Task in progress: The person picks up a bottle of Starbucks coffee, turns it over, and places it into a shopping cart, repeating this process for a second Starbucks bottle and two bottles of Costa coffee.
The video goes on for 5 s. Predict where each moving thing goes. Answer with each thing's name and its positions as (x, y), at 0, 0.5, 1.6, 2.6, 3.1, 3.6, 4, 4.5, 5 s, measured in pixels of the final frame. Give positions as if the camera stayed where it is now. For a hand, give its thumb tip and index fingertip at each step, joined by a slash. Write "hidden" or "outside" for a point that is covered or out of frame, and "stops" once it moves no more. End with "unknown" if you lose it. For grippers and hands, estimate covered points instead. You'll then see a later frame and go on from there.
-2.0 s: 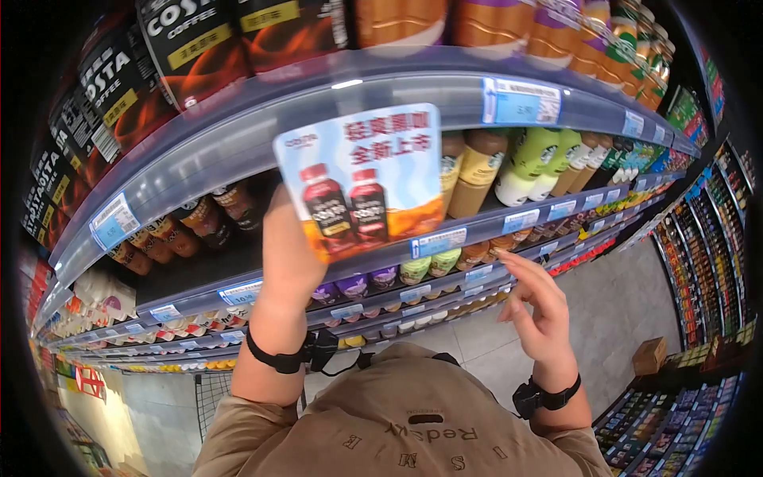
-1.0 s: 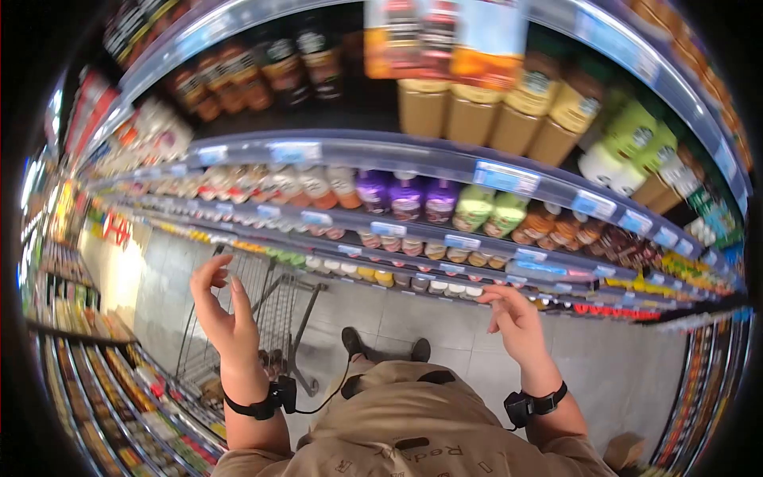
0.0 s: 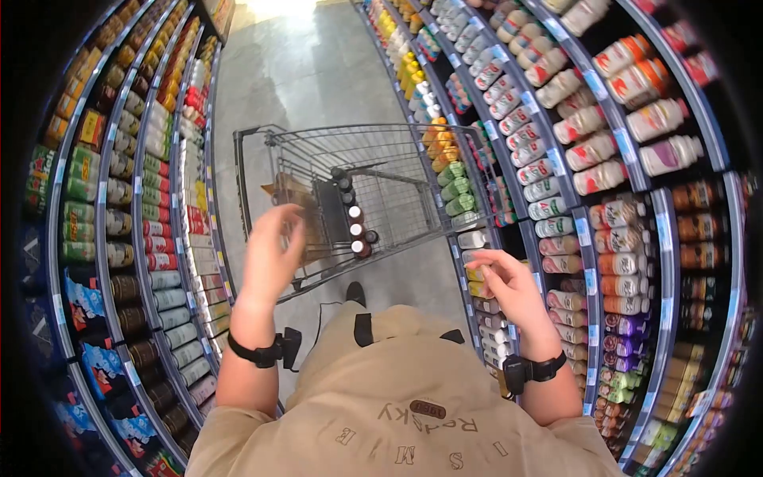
black Starbucks coffee bottle: (371, 237) (371, 237) (376, 230) (371, 198) (476, 246) (601, 336) (644, 376) (687, 382) (697, 353)
left hand: (299, 227)/(298, 211) (357, 230)/(349, 219) (386, 230)/(371, 232) (355, 190)/(354, 176) (484, 289)/(490, 253) (601, 369)/(615, 339) (634, 400)/(654, 372) (673, 375)/(697, 374) (682, 355)/(702, 346)
right hand: (483, 271)/(474, 256) (409, 219)/(403, 217) (372, 226)/(377, 233) (403, 197)/(389, 204) (494, 295)/(457, 274) (581, 369)/(575, 338) (629, 397)/(635, 377) (667, 404)/(686, 398) (682, 372)/(703, 365)

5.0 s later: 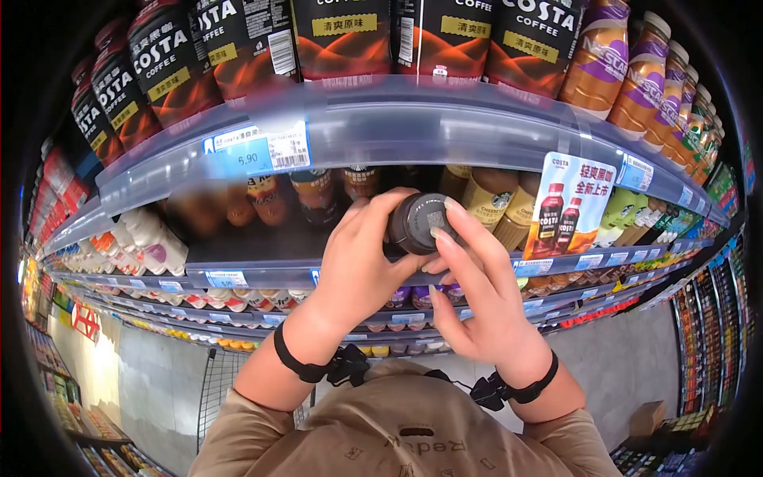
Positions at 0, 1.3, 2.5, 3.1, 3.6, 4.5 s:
black Starbucks coffee bottle: (416, 223) (419, 208) (422, 200) stops
left hand: (424, 249)/(412, 192) (431, 238)/(397, 180) (195, 474)/(178, 467) outside outside (237, 451)/(232, 455)
right hand: (440, 287)/(430, 236) (442, 245)/(442, 160) (388, 404)/(371, 399) outside outside (237, 442)/(239, 441)

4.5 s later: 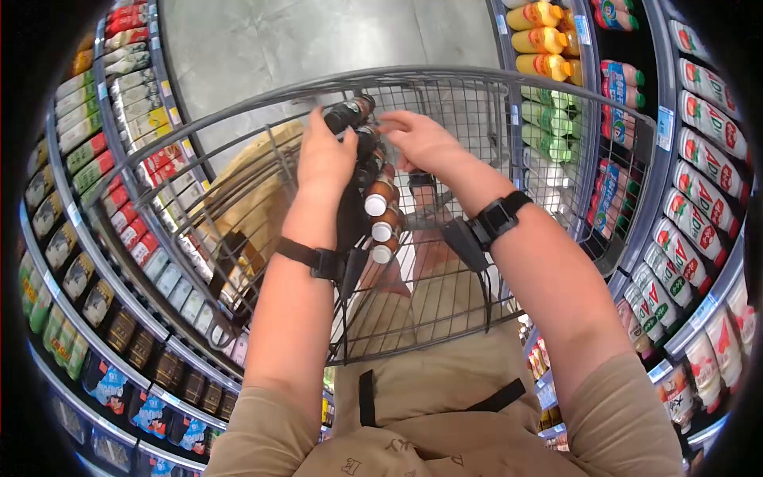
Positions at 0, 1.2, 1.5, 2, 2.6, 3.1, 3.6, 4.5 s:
black Starbucks coffee bottle: (348, 114) (365, 238) (330, 446) outside outside outside outside outside
left hand: (349, 130)/(317, 109) (361, 263)/(336, 223) (298, 458)/(285, 440) outside outside outside outside outside
right hand: (386, 135)/(379, 121) (400, 241)/(397, 189) (373, 429)/(377, 402) outside outside outside outside outside

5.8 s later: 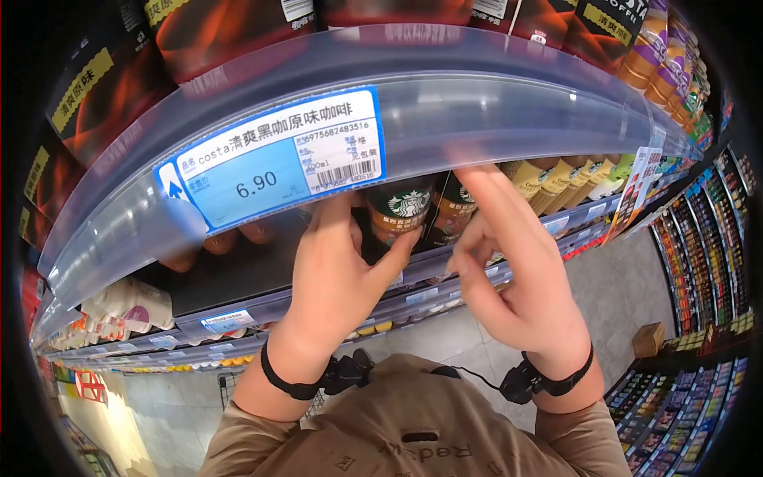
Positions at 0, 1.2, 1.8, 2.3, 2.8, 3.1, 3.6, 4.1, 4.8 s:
black Starbucks coffee bottle: (457, 200) (451, 189) (445, 187) (447, 187) (451, 189) (442, 183) (445, 181) (454, 183) (447, 184)
black Starbucks coffee bottle: (399, 209) (403, 205) (403, 205) (403, 205) (403, 205) (403, 205) (395, 198) (399, 199) (395, 194)
left hand: (403, 235)/(363, 170) (460, 308)/(451, 253) (463, 301)/(431, 230) (464, 306)/(438, 235) (443, 309)/(434, 249) (392, 248)/(355, 201) (412, 242)/(363, 186) (416, 247)/(367, 184) (413, 245)/(370, 185)
right hand: (476, 259)/(456, 162) (474, 269)/(466, 196) (466, 272)/(459, 202) (464, 274)/(464, 204) (470, 270)/(472, 199) (458, 257)/(466, 192) (439, 239)/(457, 187) (440, 233)/(457, 182) (450, 241)/(469, 183)

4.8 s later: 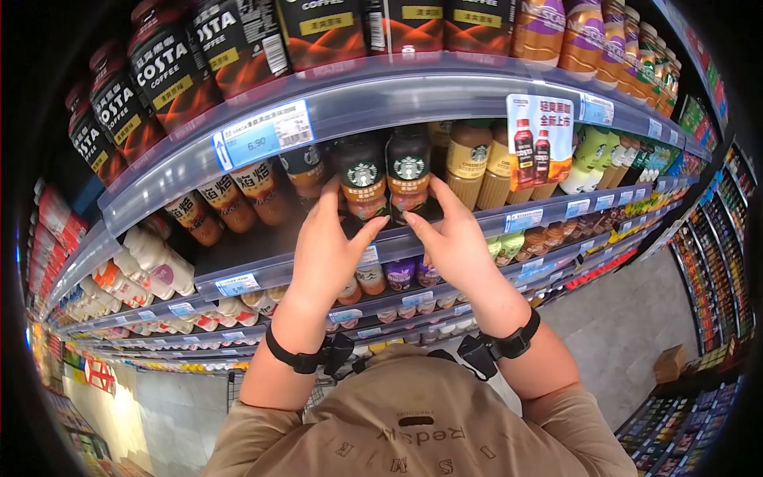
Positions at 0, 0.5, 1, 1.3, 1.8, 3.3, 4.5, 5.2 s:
left hand: (381, 222)/(347, 175) (383, 216)/(342, 176) (383, 217)/(340, 177) (385, 219)/(343, 177) (386, 222)/(339, 175) (332, 273)/(313, 246) outside outside
right hand: (409, 217)/(430, 174) (427, 246)/(439, 195) (419, 240)/(431, 186) (419, 249)/(435, 190) (407, 215)/(423, 181) (466, 278)/(453, 246) outside outside

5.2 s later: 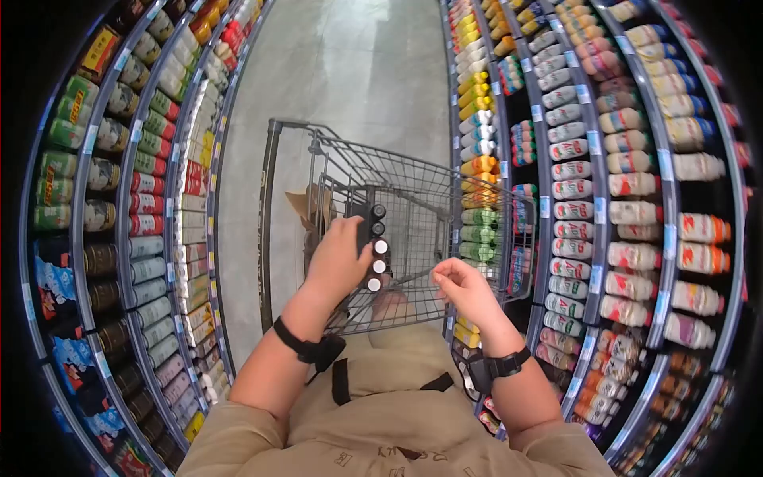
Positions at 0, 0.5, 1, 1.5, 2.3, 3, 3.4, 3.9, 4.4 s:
black Starbucks coffee bottle: (378, 212) (380, 213) (383, 217) (386, 214) (416, 243) (533, 385) (589, 435) (608, 466) (641, 452)
left hand: (366, 247)/(358, 220) (387, 223)/(372, 206) (386, 221)/(378, 204) (390, 215)/(383, 200) (427, 256)/(402, 217) (545, 403)/(557, 370) (581, 454)/(593, 433) (592, 474)/(611, 460) (635, 453)/(652, 452)
right hand: (434, 279)/(433, 276) (409, 213)/(409, 211) (386, 222)/(384, 208) (393, 219)/(389, 202) (413, 284)/(415, 270) (586, 385)/(592, 348) (608, 444)/(616, 429) outside/(625, 476) (625, 469)/(643, 469)

